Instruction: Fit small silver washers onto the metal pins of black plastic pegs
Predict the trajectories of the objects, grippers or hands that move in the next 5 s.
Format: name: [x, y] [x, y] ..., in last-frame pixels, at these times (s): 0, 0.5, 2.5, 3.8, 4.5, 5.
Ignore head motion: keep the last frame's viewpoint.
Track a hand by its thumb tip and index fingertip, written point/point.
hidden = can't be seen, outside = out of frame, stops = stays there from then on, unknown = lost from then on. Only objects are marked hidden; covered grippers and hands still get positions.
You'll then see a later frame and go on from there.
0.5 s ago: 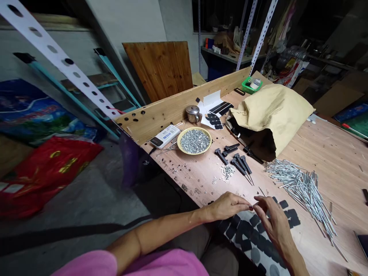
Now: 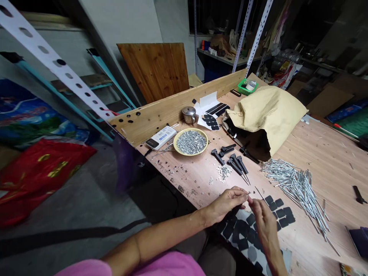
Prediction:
thin metal pin: [248, 195] [262, 216] [249, 194] [223, 189] [210, 178] [220, 184]
left hand: [250, 198]/[253, 204] [266, 211]/[269, 217] [247, 200]/[250, 194] [216, 191]/[220, 191] [210, 179]/[212, 178] [220, 184]/[223, 183]
right hand: [253, 202]/[247, 206] [263, 223]/[258, 224] [272, 209]/[269, 207] [231, 183]/[231, 185] [221, 179]/[217, 177] [224, 181]/[223, 183]

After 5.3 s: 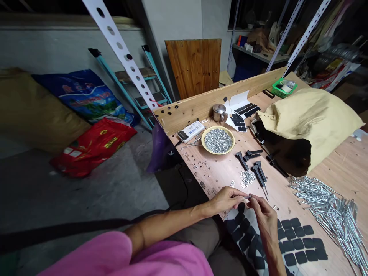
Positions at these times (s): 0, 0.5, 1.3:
thin metal pin: [247, 198] [249, 210] [253, 209]
small silver washer: [250, 198] [252, 209] hidden
left hand: [247, 199]/[250, 197] [246, 208]/[252, 210] [248, 210]/[255, 209]
right hand: [251, 198]/[247, 197] [252, 211]/[250, 210] [256, 211]/[251, 212]

